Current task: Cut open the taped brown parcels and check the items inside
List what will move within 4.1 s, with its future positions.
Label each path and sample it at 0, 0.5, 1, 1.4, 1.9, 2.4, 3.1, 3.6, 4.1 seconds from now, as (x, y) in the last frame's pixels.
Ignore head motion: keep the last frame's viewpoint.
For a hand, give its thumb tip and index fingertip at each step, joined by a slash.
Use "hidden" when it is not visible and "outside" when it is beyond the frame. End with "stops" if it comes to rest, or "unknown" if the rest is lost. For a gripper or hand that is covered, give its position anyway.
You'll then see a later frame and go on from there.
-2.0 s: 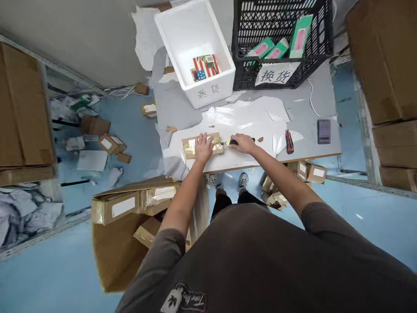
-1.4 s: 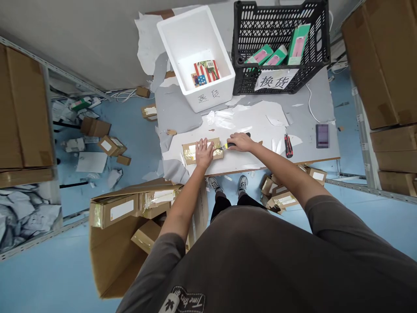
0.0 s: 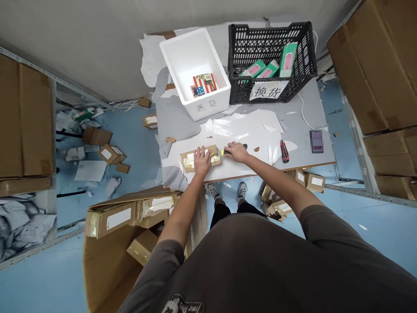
black and yellow utility knife: (229, 151) (232, 155) (233, 150) (253, 148) (251, 156) stops
left hand: (211, 154)/(211, 151) (208, 152)/(210, 150) (211, 154)/(210, 150) (212, 154)/(211, 150) (212, 152)/(212, 150) (187, 153)/(186, 148) (206, 175)/(206, 179) (210, 182)/(212, 176) (215, 182)/(213, 178)
right hand: (224, 155)/(225, 152) (227, 157)/(228, 153) (231, 152)/(232, 150) (258, 147)/(254, 150) (215, 161)/(220, 159) (208, 150)/(216, 144) (218, 158)/(218, 155) (212, 161)/(203, 155) (207, 152)/(203, 143)

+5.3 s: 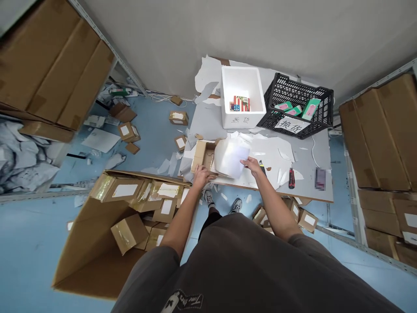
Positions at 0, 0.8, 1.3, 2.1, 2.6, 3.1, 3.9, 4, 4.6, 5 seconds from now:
small book with colorful cover: (236, 158) (238, 166) (238, 166) (236, 166) (238, 162) (252, 145) (252, 147) (251, 146) (239, 134) (242, 140)
white foam wrapping sheet: (230, 156) (231, 166) (246, 169) stops
left hand: (214, 177)/(213, 177) (223, 179)/(226, 175) (229, 177)/(228, 168) (230, 171)/(227, 166) (233, 165)/(232, 161) (241, 156)/(238, 143) (246, 161)/(243, 141) (246, 160)/(242, 141) (245, 154)/(241, 133) (239, 158)/(235, 136)
right hand: (240, 161)/(243, 161) (227, 170)/(231, 164) unknown

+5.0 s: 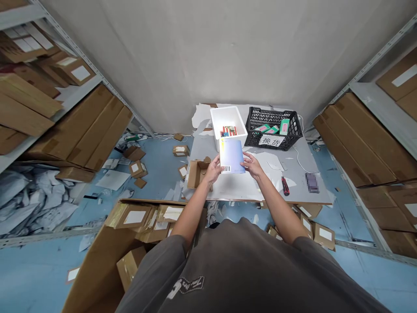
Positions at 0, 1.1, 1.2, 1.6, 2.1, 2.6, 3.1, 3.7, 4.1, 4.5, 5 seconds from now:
taped brown cardboard parcel: (197, 174) (197, 174) (197, 174) (197, 174) (197, 174) (197, 174) (197, 174) (197, 174) (207, 177) (228, 173) (381, 243)
small book with colorful cover: (231, 156) (230, 143) (229, 139) (230, 130) stops
white foam wrapping sheet: (238, 185) (238, 185) (238, 185) (238, 185) (238, 185) (241, 182) (243, 184) (201, 167) (207, 174) (224, 171) (378, 236)
left hand: (226, 167)/(223, 153) (219, 145)/(218, 135) (220, 135)/(218, 127) (216, 112)/(212, 111) (221, 134)/(220, 129) (231, 186)/(229, 179) (232, 187)/(235, 183) (196, 179)/(196, 174) (201, 194)/(202, 192) (219, 187)/(219, 188) (344, 239)/(344, 240)
right hand: (240, 163)/(242, 155) (234, 142)/(238, 139) (234, 133)/(237, 131) (236, 116)/(238, 116) (241, 137)/(243, 135) (249, 187)/(252, 185) (251, 187)/(250, 188) (204, 166)/(209, 166) (211, 187)/(210, 181) (228, 192)/(233, 180) (355, 260)/(371, 258)

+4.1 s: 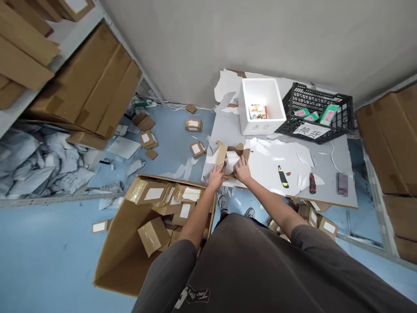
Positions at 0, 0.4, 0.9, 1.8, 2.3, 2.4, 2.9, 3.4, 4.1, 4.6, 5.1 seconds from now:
taped brown cardboard parcel: (231, 163) (259, 164) outside outside hidden hidden hidden hidden hidden hidden hidden
white foam wrapping sheet: (231, 160) (255, 161) outside hidden hidden hidden hidden hidden hidden hidden hidden
brown parcel with yellowish tape and white labels: (148, 193) (148, 193) (148, 193) (148, 193) (148, 193) (148, 193) (148, 193) (149, 193) (151, 201) (155, 196) (151, 195)
left hand: (223, 181)/(225, 178) (247, 177)/(247, 178) (379, 251)/(377, 252) (416, 266)/outside (292, 194)/(293, 183) (271, 193)/(270, 182) (185, 237)/(176, 231) (161, 204)/(149, 199) (153, 216)/(138, 218) (155, 210)/(142, 208) (153, 215)/(144, 210)
right hand: (235, 174)/(234, 167) (257, 185)/(264, 172) (385, 271)/(403, 273) outside (315, 189)/(319, 175) (293, 185)/(294, 172) (196, 211)/(188, 201) (166, 200)/(157, 189) (161, 202)/(153, 190) (164, 194)/(156, 188) (164, 196)/(158, 190)

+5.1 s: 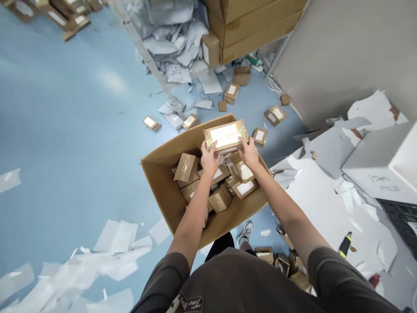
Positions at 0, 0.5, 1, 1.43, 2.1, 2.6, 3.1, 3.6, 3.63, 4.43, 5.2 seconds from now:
brown parcel with yellowish tape and white labels: (225, 136) (318, 175) (332, 212) (331, 213) (336, 208) (323, 202) (323, 202) (329, 205) (331, 206) (340, 210) (330, 212)
left hand: (217, 154)/(216, 142) (299, 185)/(308, 174) (319, 215)/(328, 210) (321, 218)/(331, 212) (329, 207)/(340, 202) (312, 216)/(327, 210) (309, 213)/(326, 210) (317, 215)/(329, 213) (320, 216)/(331, 214) (326, 219)/(342, 214) (340, 206)/(346, 200)
right hand: (239, 148)/(239, 138) (327, 198)/(333, 187) (331, 237)/(341, 226) (335, 241)/(341, 226) (334, 232)/(344, 221) (319, 230)/(324, 217) (324, 226)/(322, 217) (331, 227)/(328, 218) (334, 227)/(331, 218) (340, 234)/(347, 222) (353, 217)/(351, 206)

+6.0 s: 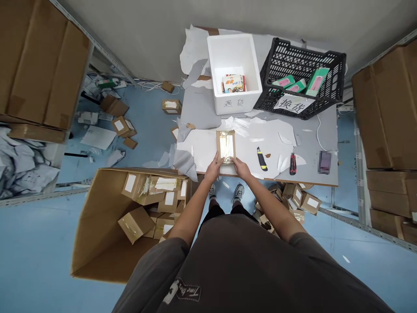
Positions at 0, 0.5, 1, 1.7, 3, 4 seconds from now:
black and yellow utility knife: (261, 159) (261, 159) (261, 159) (261, 159) hidden (230, 148)
left hand: (221, 166)/(225, 157) (221, 165)/(225, 158) (224, 144)/(222, 134) (221, 155)/(226, 148) (223, 154)/(213, 131) (229, 156)/(219, 136)
right hand: (233, 164)/(228, 158) (233, 164)/(228, 158) (239, 141)/(239, 132) (235, 154)/(228, 148) unknown

